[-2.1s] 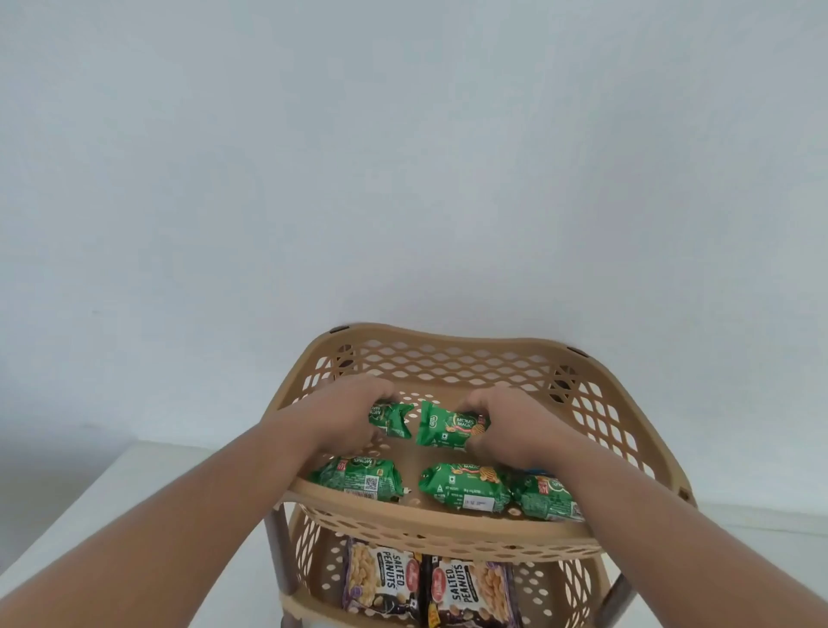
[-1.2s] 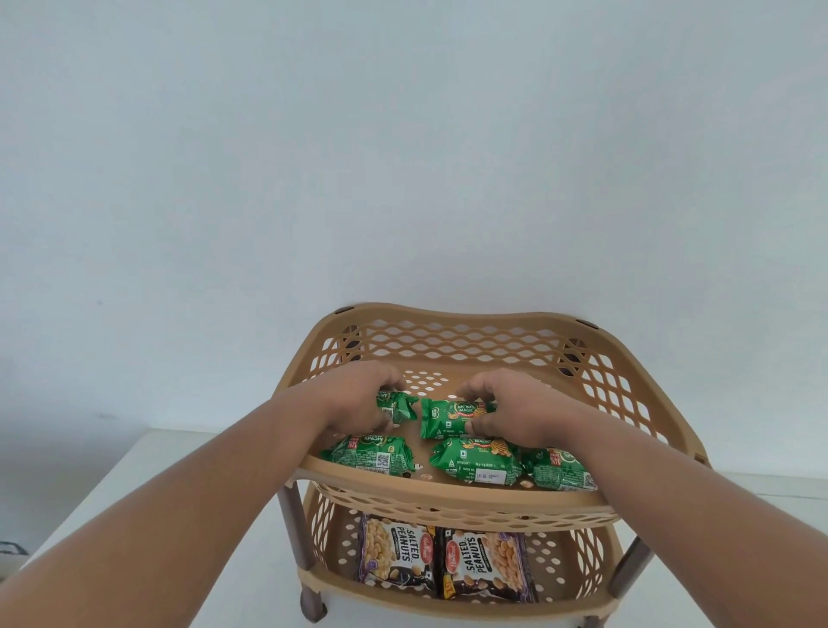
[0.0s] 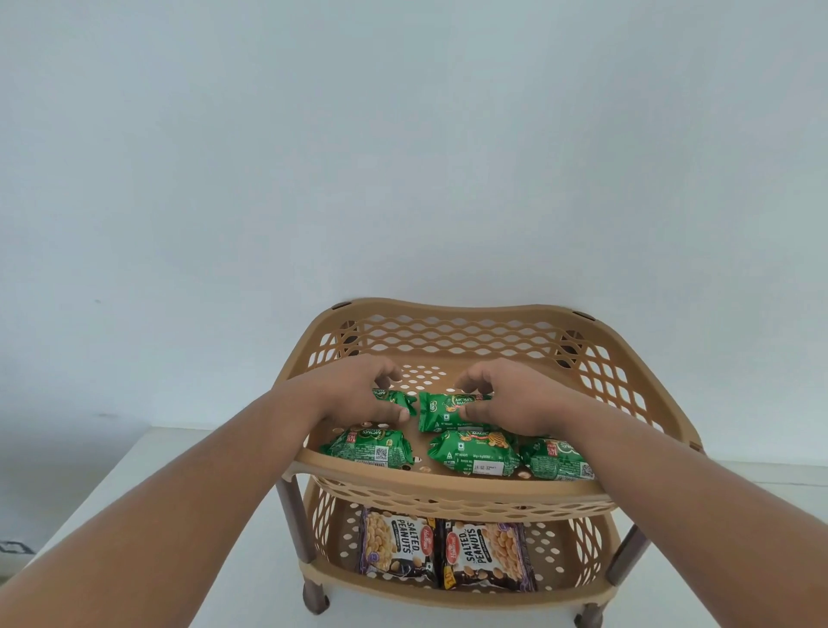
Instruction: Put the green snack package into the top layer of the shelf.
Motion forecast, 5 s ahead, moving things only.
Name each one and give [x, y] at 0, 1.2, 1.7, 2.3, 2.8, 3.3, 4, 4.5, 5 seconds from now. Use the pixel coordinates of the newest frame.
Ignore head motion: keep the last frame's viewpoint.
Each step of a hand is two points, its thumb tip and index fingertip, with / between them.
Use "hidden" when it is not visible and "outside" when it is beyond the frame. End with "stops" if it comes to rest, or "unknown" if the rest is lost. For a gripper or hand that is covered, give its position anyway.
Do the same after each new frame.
green snack package: hidden outside outside outside [436, 569] [389, 342] [395, 363] stops
green snack package: hidden outside outside outside [641, 603] [540, 359] [457, 368] [448, 373] [450, 372]
left hand: [406, 413]/[401, 377] outside outside outside [454, 615]/[444, 515] [386, 369]/[398, 322] [374, 370]/[396, 338] [383, 381]/[397, 341] [388, 382]/[401, 343]
right hand: [459, 409]/[455, 382] outside outside outside [607, 611]/[579, 531] [528, 384]/[527, 347] [461, 378]/[450, 348] [450, 384]/[446, 348] [452, 384]/[448, 354]

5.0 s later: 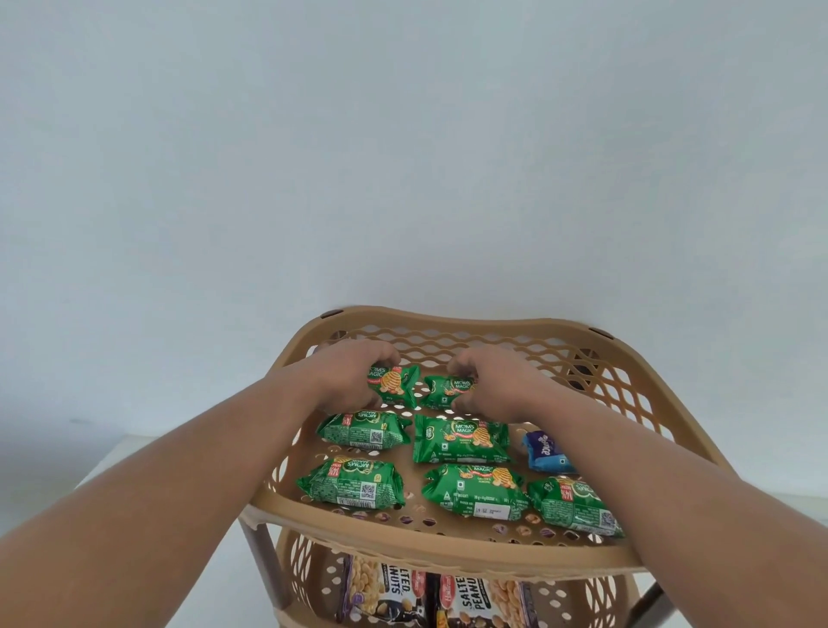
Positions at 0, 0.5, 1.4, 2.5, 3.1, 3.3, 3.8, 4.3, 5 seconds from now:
green snack package: [391, 383] [390, 385] [366, 378] stops
green snack package: outside outside outside outside outside [718, 535] [558, 372] [538, 352] [534, 398]
left hand: [380, 400]/[397, 356] [398, 395]/[399, 355] outside outside outside/[445, 593] [554, 541]/[507, 450] [546, 381]/[523, 372] [523, 411]/[505, 377] [412, 400]/[423, 372]
right hand: [451, 404]/[448, 369] [442, 401]/[448, 361] outside outside outside [722, 601]/[700, 510] [575, 396]/[607, 310] [519, 357]/[527, 347] [536, 416]/[529, 380]

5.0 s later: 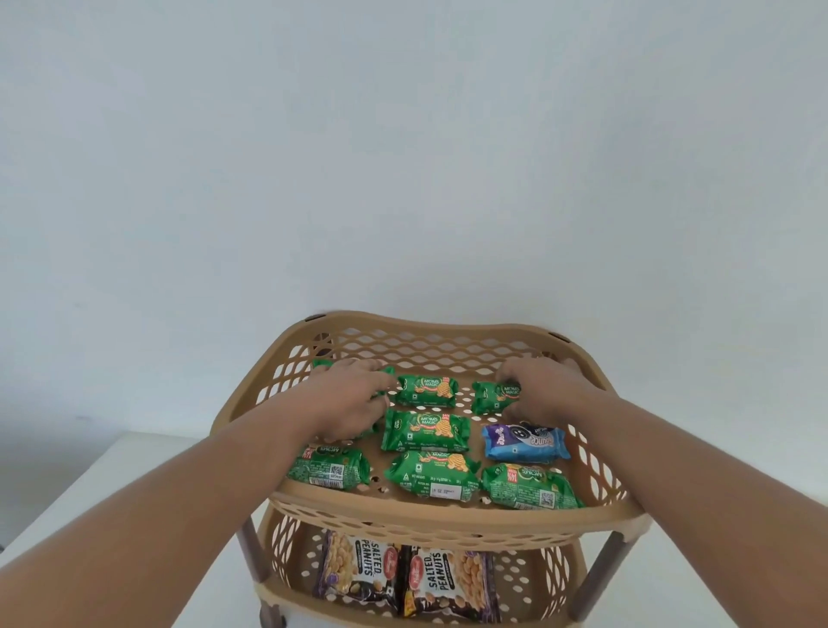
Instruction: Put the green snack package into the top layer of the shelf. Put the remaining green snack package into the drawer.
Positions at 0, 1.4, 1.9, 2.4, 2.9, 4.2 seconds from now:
left hand: [384, 395]/[397, 371] outside/[260, 577] outside outside outside outside
right hand: [500, 413]/[496, 380] [468, 552]/[450, 475] outside outside outside outside

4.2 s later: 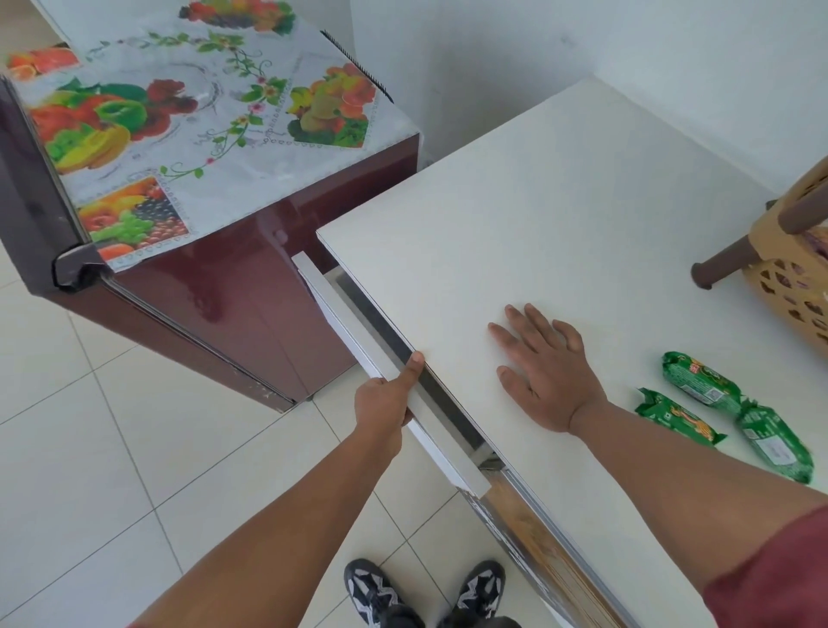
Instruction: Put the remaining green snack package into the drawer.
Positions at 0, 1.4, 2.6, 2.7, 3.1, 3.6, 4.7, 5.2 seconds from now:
green snack package: [681, 421] [681, 421] [639, 427] [628, 424] [510, 423] [403, 419] [397, 438] [405, 455]
white drawer: [388, 375] [355, 402] stops
left hand: [424, 350]/[395, 390] [342, 399]/[329, 434] [621, 432]/[633, 382] [593, 426]/[599, 375] [381, 431]/[372, 387] [323, 355]/[321, 348] [332, 352]/[340, 349] [367, 400]/[367, 393]
right hand: [508, 366]/[498, 328] [510, 369]/[501, 332] [666, 467]/[671, 438] [651, 466]/[658, 437] [543, 451]/[529, 421] [401, 427]/[396, 402] [402, 422]/[397, 416] [648, 403]/[651, 371]

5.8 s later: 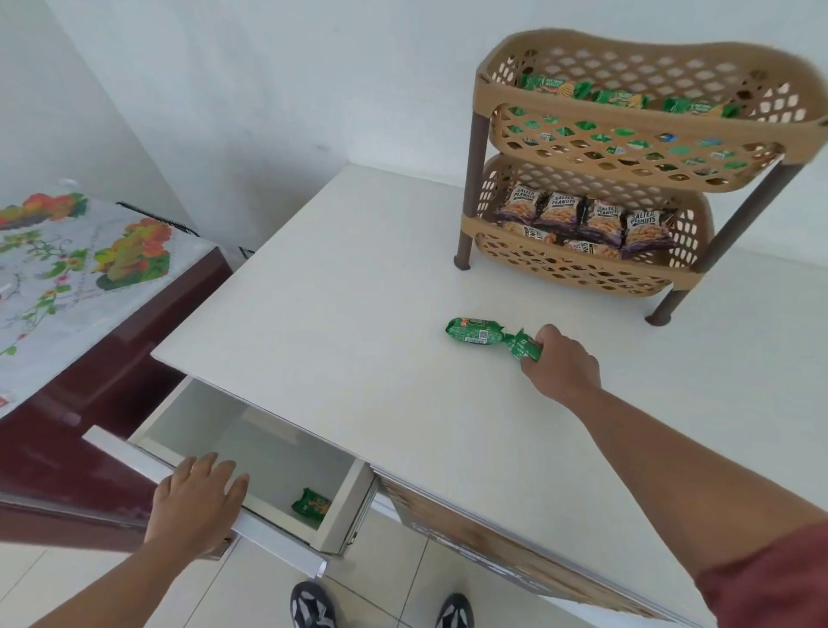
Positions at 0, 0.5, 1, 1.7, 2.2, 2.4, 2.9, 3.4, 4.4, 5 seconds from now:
green snack package: [527, 346] [429, 338] [249, 453] [262, 482] stops
green snack package: [475, 331] [475, 331] [475, 331] [475, 331] [475, 331] [475, 331] [461, 330] [416, 334] [216, 457] [227, 464]
left hand: [238, 482]/[231, 472] [209, 484]/[210, 473] [158, 448]/[150, 474] [169, 451]/[169, 463] [164, 452]/[161, 466] [162, 450]/[164, 466] [193, 479]/[187, 462] [176, 477]/[170, 459] [136, 464]/[136, 453] [135, 464]/[138, 455]
right hand: [531, 359]/[541, 351] [412, 365]/[421, 341] [246, 465]/[251, 452] [264, 493]/[269, 484] [230, 458]/[242, 457] [262, 394]/[261, 401] [473, 349]/[466, 324] [413, 356]/[424, 324] [220, 466]/[225, 454] [224, 460]/[223, 447]

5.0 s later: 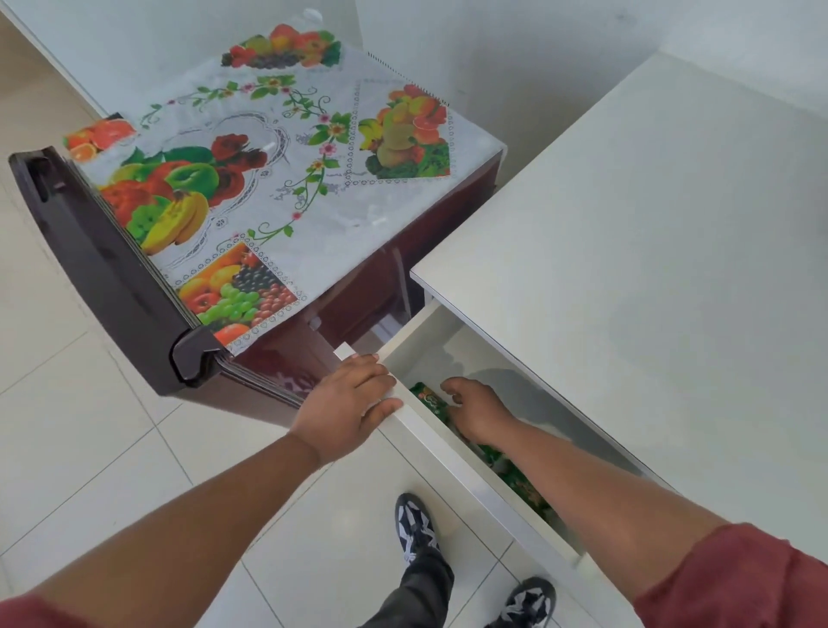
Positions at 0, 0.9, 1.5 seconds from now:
white drawer: [481, 447] [484, 448] [504, 406]
left hand: [394, 399]/[388, 384] [438, 466]/[509, 348] [497, 410]/[509, 352]
right hand: [451, 408]/[443, 389] [557, 554]/[636, 421] [574, 499]/[616, 417]

